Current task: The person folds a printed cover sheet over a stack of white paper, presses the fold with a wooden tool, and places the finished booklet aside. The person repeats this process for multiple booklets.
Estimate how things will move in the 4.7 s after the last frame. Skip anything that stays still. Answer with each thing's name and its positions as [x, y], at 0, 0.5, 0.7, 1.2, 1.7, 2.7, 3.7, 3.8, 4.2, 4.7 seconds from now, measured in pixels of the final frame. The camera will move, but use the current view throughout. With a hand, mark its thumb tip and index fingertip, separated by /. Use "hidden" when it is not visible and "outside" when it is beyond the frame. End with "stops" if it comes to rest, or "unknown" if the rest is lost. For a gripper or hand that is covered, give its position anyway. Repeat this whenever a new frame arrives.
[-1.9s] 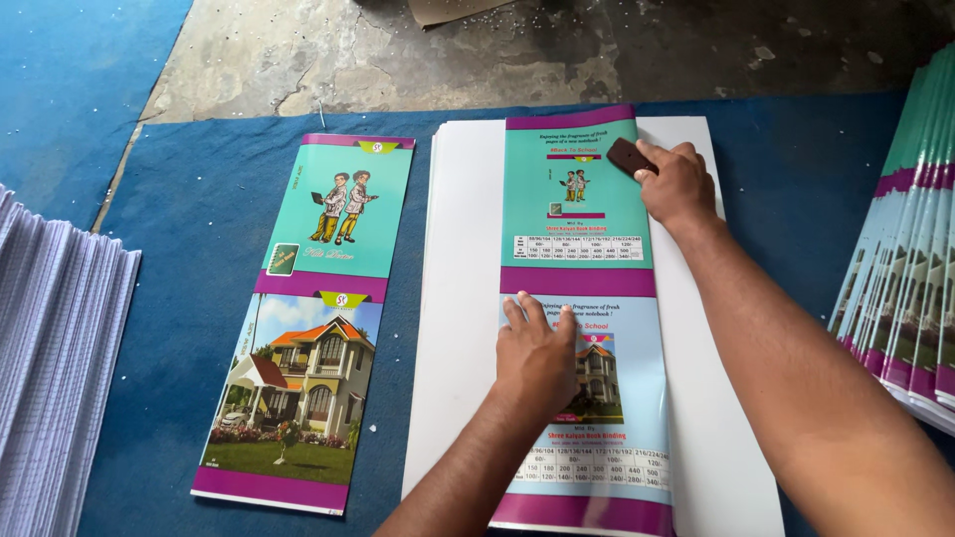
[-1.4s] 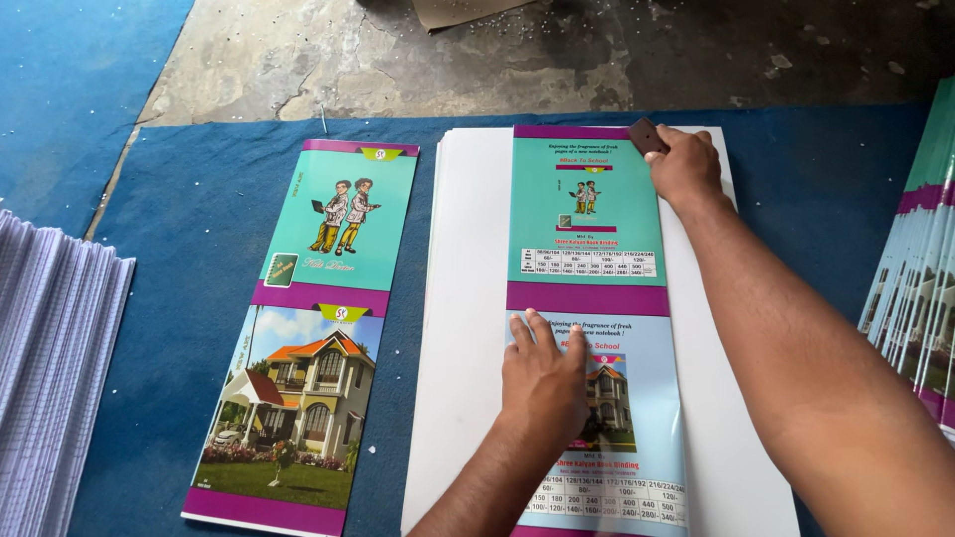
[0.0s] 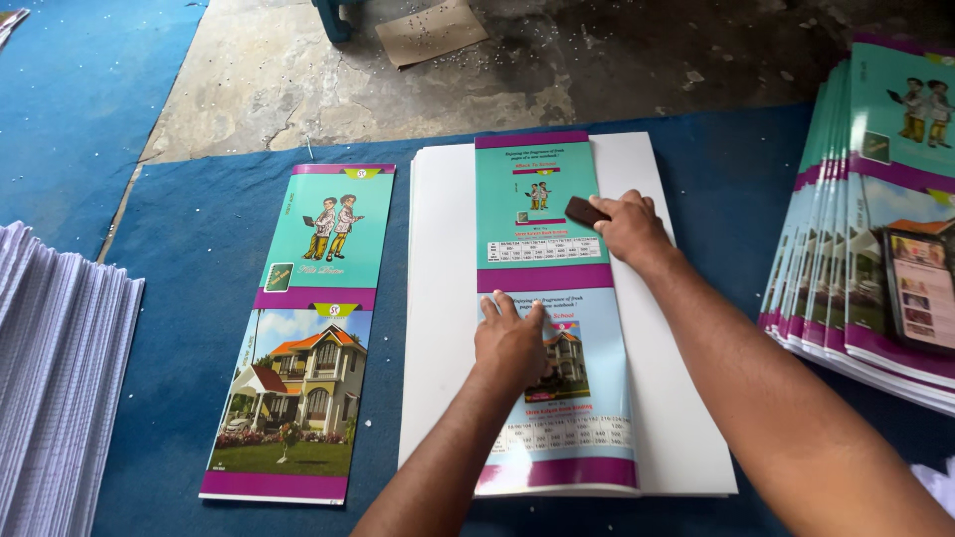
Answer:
dark brown wooden creasing tool: [588, 213] [592, 268] [588, 286] [594, 344] [599, 386] [626, 347] [619, 445] [621, 452] [644, 431] [749, 421]
left hand: [543, 369]/[536, 302] [540, 370]/[535, 304] [532, 348]/[531, 305] [533, 347]/[530, 310] [530, 345]/[532, 308] [535, 348]/[528, 297] [529, 339]/[527, 295] [530, 339]/[528, 297] [531, 340]/[523, 301] [617, 372]/[556, 325]
right hand: [597, 225]/[592, 200] [600, 278]/[593, 253] [598, 299]/[590, 271] [608, 357]/[592, 326] [619, 402]/[597, 367] [638, 362]/[636, 333] [640, 447]/[611, 425] [644, 455]/[611, 431] [664, 439]/[644, 418] [747, 404]/[738, 382]

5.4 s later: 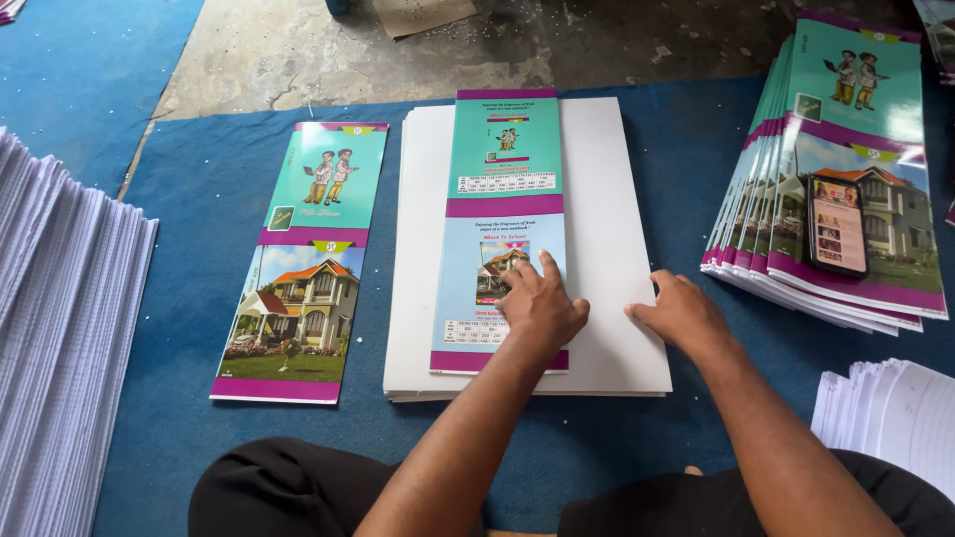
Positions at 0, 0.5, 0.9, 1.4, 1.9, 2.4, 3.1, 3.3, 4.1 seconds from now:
teal and purple printed cover sheet: [503, 221] [473, 221] [451, 205] [408, 155] [340, 207] [306, 227] [314, 239] stops
teal and purple printed cover sheet: [612, 239] [612, 239] [612, 239] [612, 239] [612, 239] [612, 239] [612, 239] [467, 232] [488, 236]
left hand: [578, 304]/[538, 252] [522, 292]/[521, 274] [474, 290]/[478, 264] [384, 261]/[392, 232] [295, 268]/[300, 234] [239, 296]/[240, 257] [239, 311]/[238, 279] [247, 304]/[237, 278] [411, 279]/[390, 270]
right hand: [628, 310]/[656, 276] [634, 312]/[664, 277] [637, 309]/[667, 277] [637, 309]/[666, 274] [634, 306]/[671, 271] [638, 310]/[661, 287] [636, 303]/[661, 287] [634, 303]/[660, 283] [652, 275]/[656, 258]

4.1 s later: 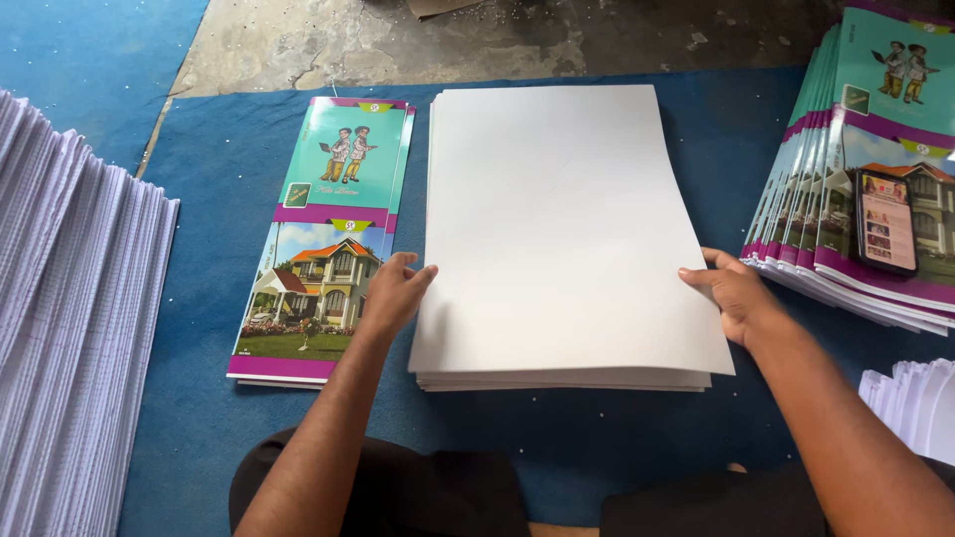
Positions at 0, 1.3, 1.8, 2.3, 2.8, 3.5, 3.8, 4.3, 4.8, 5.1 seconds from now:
teal and purple printed cover sheet: [561, 224] [592, 232] [591, 236] [610, 215] [578, 200] [560, 201] [557, 202] [555, 214] stops
left hand: [432, 269]/[410, 258] [488, 280]/[474, 252] [494, 287]/[485, 272] [508, 278]/[518, 266] [506, 253]/[518, 266] [510, 247]/[515, 255] [506, 250]/[513, 259] [498, 261]/[472, 243] [487, 261]/[476, 249] [487, 263]/[478, 251]
right hand: [681, 272]/[683, 255] [731, 219]/[712, 203] [695, 226]/[690, 205] [605, 268]/[601, 226] [543, 280]/[546, 240] [540, 244]/[547, 211] [569, 211]/[597, 175] [555, 230]/[583, 189] [551, 235]/[579, 195] [550, 237]/[578, 196]

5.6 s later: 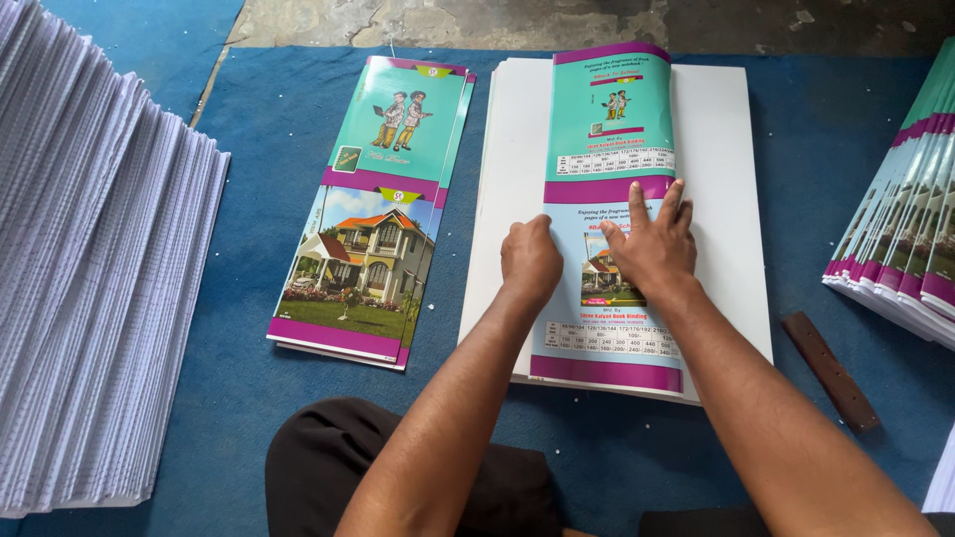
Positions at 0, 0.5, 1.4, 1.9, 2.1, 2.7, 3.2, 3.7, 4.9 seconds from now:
dark brown wooden creasing tool: [830, 371] [830, 371] [830, 371] [830, 371] [830, 371] [842, 369] [815, 325] [815, 241] [664, 207]
left hand: [542, 244]/[549, 228] [574, 271]/[568, 236] [571, 256]/[574, 217] [573, 264]/[575, 213] [573, 265]/[576, 210] [577, 270]/[574, 209] [585, 271]/[574, 208] [590, 273]/[577, 212] [583, 266]/[578, 210]
right hand: [603, 226]/[636, 183] [603, 229]/[639, 189] [602, 236]/[653, 178] [674, 220]/[684, 190] [734, 247]/[739, 232] [842, 380]/[850, 357] [814, 347]/[808, 325] [842, 265]/[820, 245] [676, 227]/[658, 202]

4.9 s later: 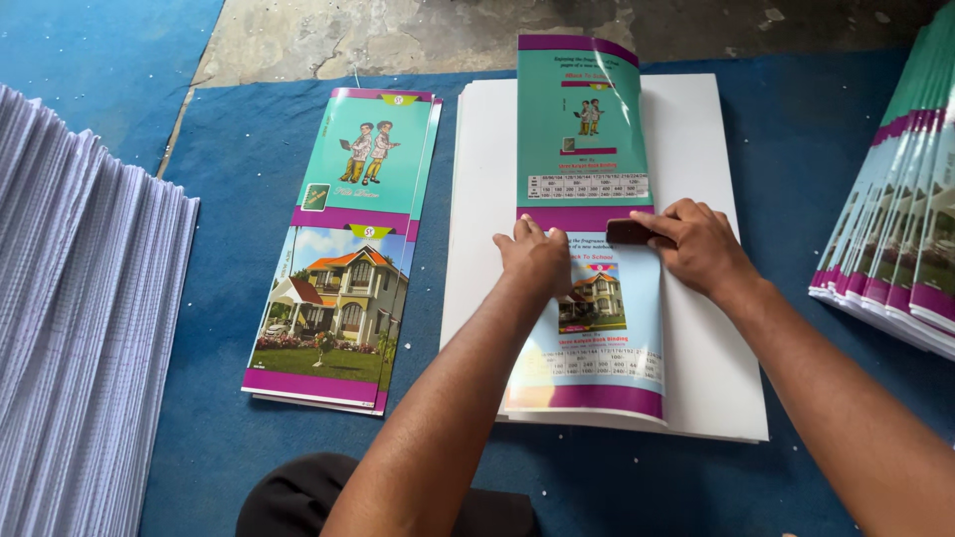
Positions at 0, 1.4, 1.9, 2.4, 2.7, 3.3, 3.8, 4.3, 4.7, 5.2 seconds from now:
teal and purple printed cover sheet: [586, 227] [582, 231] [580, 221] [581, 226] [579, 227] [580, 234] [587, 248] [574, 237] [564, 230] [564, 233]
dark brown wooden creasing tool: [633, 231] [621, 103] [623, 72] [629, 94] [634, 134] [638, 253] [638, 276] [618, 237] [607, 225] [606, 225]
left hand: [560, 289]/[552, 231] [557, 277]/[550, 228] [557, 276]/[547, 220] [554, 279]/[545, 225] [551, 274]/[542, 225] [550, 272]/[544, 225] [545, 277]/[540, 231] [544, 267]/[531, 226] [543, 274]/[526, 227] [557, 315]/[559, 243]
right hand: [652, 244]/[632, 218] [633, 120]/[634, 95] [631, 92]/[641, 66] [638, 112]/[638, 82] [643, 149]/[638, 121] [651, 268]/[637, 238] [650, 287]/[638, 256] [635, 252]/[621, 220] [625, 237]/[613, 210] [621, 236]/[609, 210]

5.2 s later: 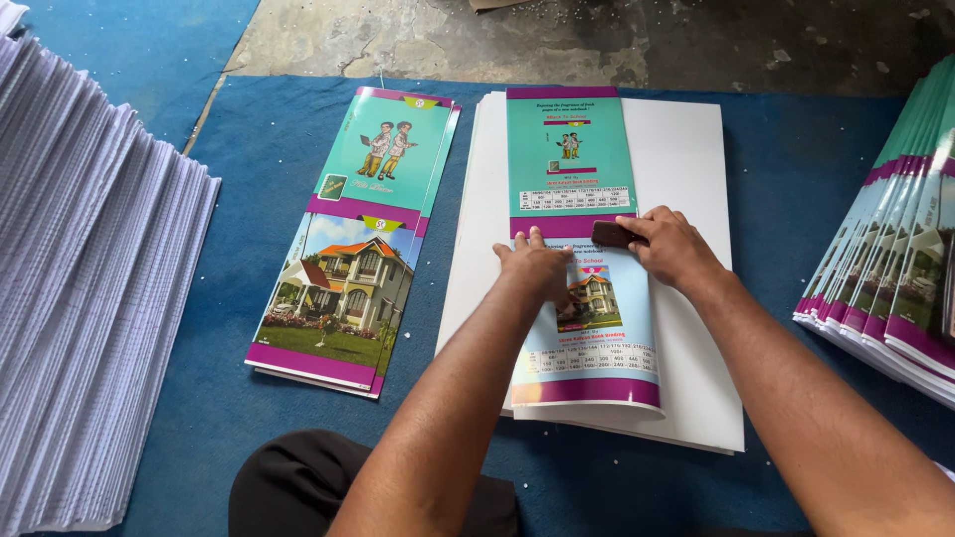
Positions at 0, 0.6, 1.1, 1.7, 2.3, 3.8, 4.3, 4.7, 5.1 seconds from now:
dark brown wooden creasing tool: [616, 234] [625, 258] [628, 271] [638, 297] [648, 356] [644, 261] [682, 261] [779, 279] [784, 275]
left hand: [563, 316]/[570, 248] [566, 315]/[569, 241] [562, 313]/[567, 235] [567, 316]/[569, 235] [566, 298]/[571, 234] [568, 315]/[573, 239] [566, 319]/[577, 242] [583, 287]/[578, 263] [673, 350]/[622, 268]
right hand: [629, 247]/[620, 221] [644, 266]/[626, 243] [649, 280]/[629, 256] [658, 307]/[634, 284] [669, 363]/[642, 338] [657, 272]/[646, 247] [688, 265]/[680, 236] [777, 294]/[791, 263] [725, 298]/[760, 272]

